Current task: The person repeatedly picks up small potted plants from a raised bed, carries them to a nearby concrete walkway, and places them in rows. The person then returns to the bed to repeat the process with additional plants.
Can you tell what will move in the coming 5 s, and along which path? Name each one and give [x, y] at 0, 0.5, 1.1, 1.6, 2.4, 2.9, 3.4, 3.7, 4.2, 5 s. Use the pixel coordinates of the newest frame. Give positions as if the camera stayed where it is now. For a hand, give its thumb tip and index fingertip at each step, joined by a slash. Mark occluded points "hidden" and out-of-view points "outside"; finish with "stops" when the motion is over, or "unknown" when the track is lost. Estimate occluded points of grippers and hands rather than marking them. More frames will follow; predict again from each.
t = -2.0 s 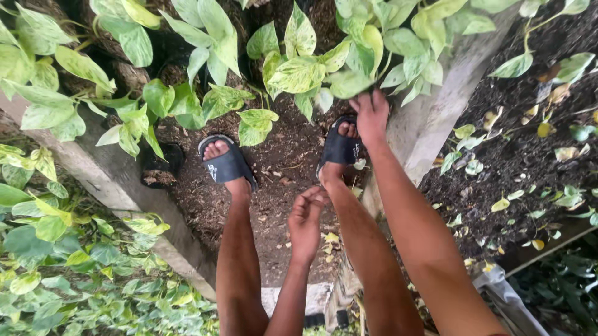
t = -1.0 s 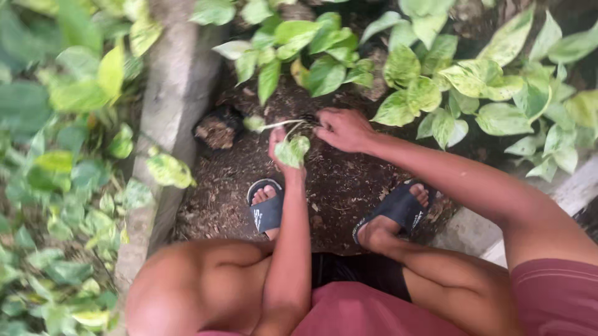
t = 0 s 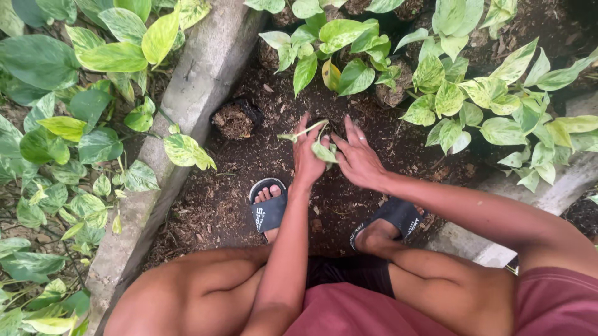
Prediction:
sparse long-stemmed pothos in black bag pot: [320, 132] [323, 134] [328, 139] [331, 133] [329, 139] [338, 123] [340, 120] stops
pale-leaved small pothos in black bag pot: [530, 165] [530, 165] [530, 165] [530, 165] [530, 165] [530, 165] [530, 165] [530, 165] [533, 162] [364, 155]
left hand: [328, 135]/[326, 117] [331, 141]/[332, 125] [329, 121]/[330, 113] [327, 119]/[328, 113] [312, 123]/[291, 112] [320, 108]/[307, 93] [311, 116]/[298, 110] [335, 152]/[338, 151] [307, 138]/[313, 135] [300, 139]/[292, 139]
right hand: [336, 153]/[331, 130] [337, 149]/[332, 120] [343, 146]/[340, 132] [346, 140]/[341, 124] [339, 129]/[347, 127] [340, 113]/[346, 117] [342, 116]/[347, 120] [373, 126]/[373, 121] [497, 160]/[481, 156] [366, 173]/[361, 168]

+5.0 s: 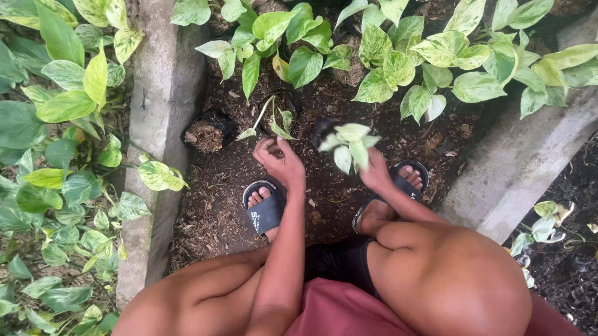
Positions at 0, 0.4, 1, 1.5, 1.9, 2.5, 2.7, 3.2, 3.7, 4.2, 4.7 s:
sparse long-stemmed pothos in black bag pot: [278, 112] [278, 112] [275, 107] [276, 109] [270, 107] [279, 107] [282, 106] [275, 111] [253, 117] stops
pale-leaved small pothos in black bag pot: [342, 141] [328, 98] [322, 105] [324, 106] [324, 103] [326, 105] [330, 104] [325, 107] [297, 104] stops
light green pothos in black bag pot: [430, 96] [430, 96] [430, 96] [432, 101] [322, 162] [311, 152] [318, 145] [313, 142] [294, 145] stops
speckled yellow-green pothos in black bag pot: [381, 65] [381, 65] [381, 65] [381, 65] [381, 65] [381, 65] [381, 65] [369, 72] [387, 149] [383, 145] [383, 145]
green and yellow broad-leaved pothos in black bag pot: [503, 61] [503, 61] [503, 61] [503, 61] [503, 61] [503, 61] [503, 61] [503, 61] [503, 61] [489, 66] [446, 107]
left hand: [279, 137]/[273, 138] [296, 132]/[283, 123] [301, 120]/[283, 119] [292, 112]/[283, 115] [294, 115]/[282, 120] [295, 137]/[299, 115] [296, 130]/[299, 118] [289, 123]/[287, 129] [271, 130]/[266, 125] [276, 127]/[268, 127] [279, 126]/[271, 124]
right hand: [360, 154]/[354, 151] [336, 119]/[327, 123] [353, 119]/[352, 116] [414, 113]/[413, 104] [335, 158]/[332, 154] [319, 133]/[316, 129] [319, 131]/[321, 130] [338, 85]/[337, 86] [387, 146]/[389, 144] [433, 79]/[444, 71] [418, 123]/[414, 117]

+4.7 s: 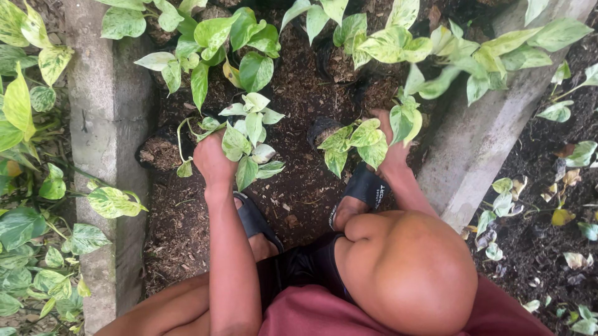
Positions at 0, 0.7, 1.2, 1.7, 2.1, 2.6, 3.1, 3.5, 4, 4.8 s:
sparse long-stemmed pothos in black bag pot: [201, 131] [200, 130] [200, 133] [201, 134] [202, 148] [142, 319] outside outside outside outside
pale-leaved small pothos in black bag pot: [252, 111] [254, 111] [252, 114] [251, 117] [248, 125] [212, 273] outside outside outside outside
light green pothos in black bag pot: [249, 155] [250, 154] [251, 156] [250, 157] [253, 167] outside hidden outside outside outside
speckled yellow-green pothos in black bag pot: [348, 142] [348, 142] [348, 142] [354, 136] [376, 141] [458, 185] hidden hidden outside outside
green and yellow broad-leaved pothos in black bag pot: [400, 101] [414, 107] [411, 106] [409, 113] [425, 109] outside hidden hidden hidden outside
tall cream-variegated pothos in black bag pot: [366, 47] [362, 69] [351, 80] [352, 80] [370, 76] [485, 38] hidden hidden outside outside
left hand: [241, 135]/[233, 134] [243, 136]/[235, 131] [242, 141]/[234, 135] [244, 132]/[235, 139] [241, 136]/[241, 153] outside/[190, 299] outside outside outside outside
right hand: [378, 118]/[374, 113] [356, 114]/[353, 109] [356, 139]/[360, 108] [357, 118]/[361, 118] [369, 125]/[370, 124] [459, 168]/[443, 152] unknown

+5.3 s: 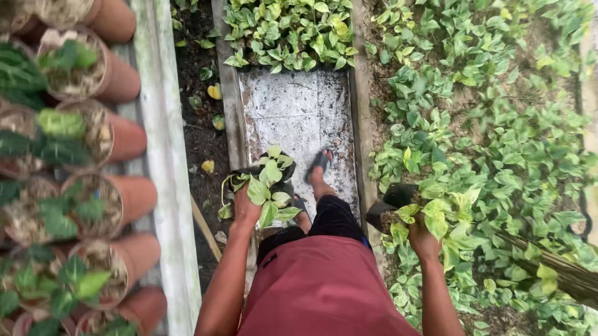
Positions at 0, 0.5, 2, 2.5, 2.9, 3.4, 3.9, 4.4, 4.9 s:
sparse long-stemmed pothos in black bag pot: [237, 184] [270, 107] [285, 99] stops
pale-leaved small pothos in black bag pot: [273, 168] [298, 104] [305, 111] stops
light green pothos in black bag pot: [269, 203] [290, 121] [289, 116] stops
speckled yellow-green pothos in black bag pot: [394, 219] [351, 128] [331, 127] [331, 127] [331, 127] [331, 127] [332, 131] [328, 120] [314, 77]
green and yellow broad-leaved pothos in black bag pot: [447, 222] [378, 123] [354, 101] [351, 91] [350, 89] [351, 84] stops
tall cream-variegated pothos in black bag pot: [420, 199] [362, 107] [331, 105] [331, 105] [335, 107] [328, 91] [332, 76] stops
left hand: [262, 184]/[260, 181] [293, 108]/[290, 109] [295, 106]/[299, 106] [324, 108]/[314, 106] [330, 114]/[317, 112] [325, 100]/[325, 104] [330, 80]/[329, 84] [316, 92]/[312, 89] [262, 102]/[262, 101]
right hand: [410, 219]/[413, 212] [351, 123]/[353, 119] [346, 104]/[349, 102] [347, 94]/[346, 94] [343, 94]/[343, 93] [355, 93]/[355, 91] [336, 136]/[335, 136] [331, 127]/[328, 125] [318, 82]/[313, 83]

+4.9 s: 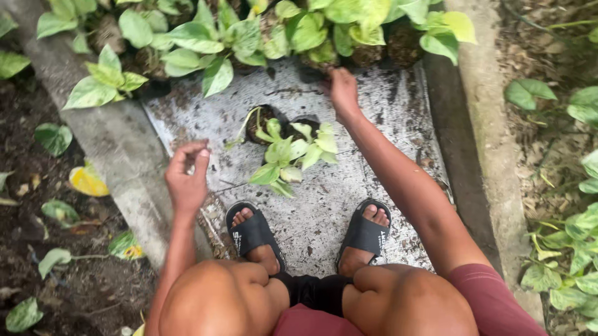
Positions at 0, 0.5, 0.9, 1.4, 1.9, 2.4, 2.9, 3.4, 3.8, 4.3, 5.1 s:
sparse long-stemmed pothos in black bag pot: [262, 125] [264, 127] [271, 98] [279, 74] [279, 74] [279, 74] [279, 74] [279, 74] hidden hidden hidden
pale-leaved small pothos in black bag pot: [310, 139] [310, 139] [310, 139] [316, 139] [313, 140] [240, 90] [259, 86] [249, 86] [249, 86] hidden hidden
light green pothos in black bag pot: [278, 164] [278, 164] [278, 164] [278, 164] [260, 164] [201, 109] [203, 89] [197, 87] [197, 87] hidden hidden
left hand: [204, 151]/[205, 147] [251, 132]/[256, 134] [267, 98]/[269, 109] [275, 112]/[273, 126] [263, 163]/[263, 155] [217, 125]/[213, 114] [209, 100]/[213, 100] [209, 107]/[213, 102] [243, 158]/[230, 142] outside unknown
right hand: [328, 56]/[317, 60] [330, 73]/[324, 81] [342, 131]/[337, 140] [329, 148]/[329, 146] [322, 147]/[319, 143] [247, 82]/[253, 77] [265, 90]/[264, 85] [271, 90]/[269, 88] [305, 116]/[307, 112] outside outside

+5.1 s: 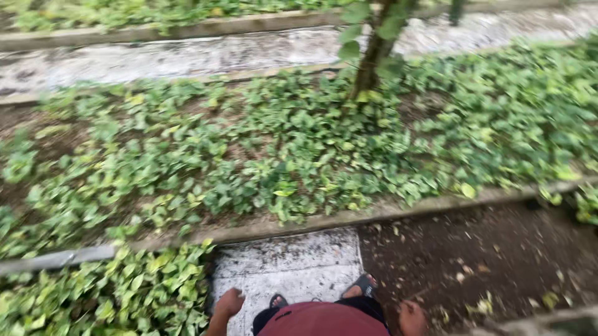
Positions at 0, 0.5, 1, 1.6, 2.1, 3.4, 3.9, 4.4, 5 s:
left hand: [253, 289]/[244, 284] [417, 235]/[415, 230] [444, 229]/[432, 229] outside outside outside outside outside outside
right hand: [399, 291]/[402, 291] [482, 282]/[484, 279] [531, 326]/[524, 330] outside outside outside outside outside outside

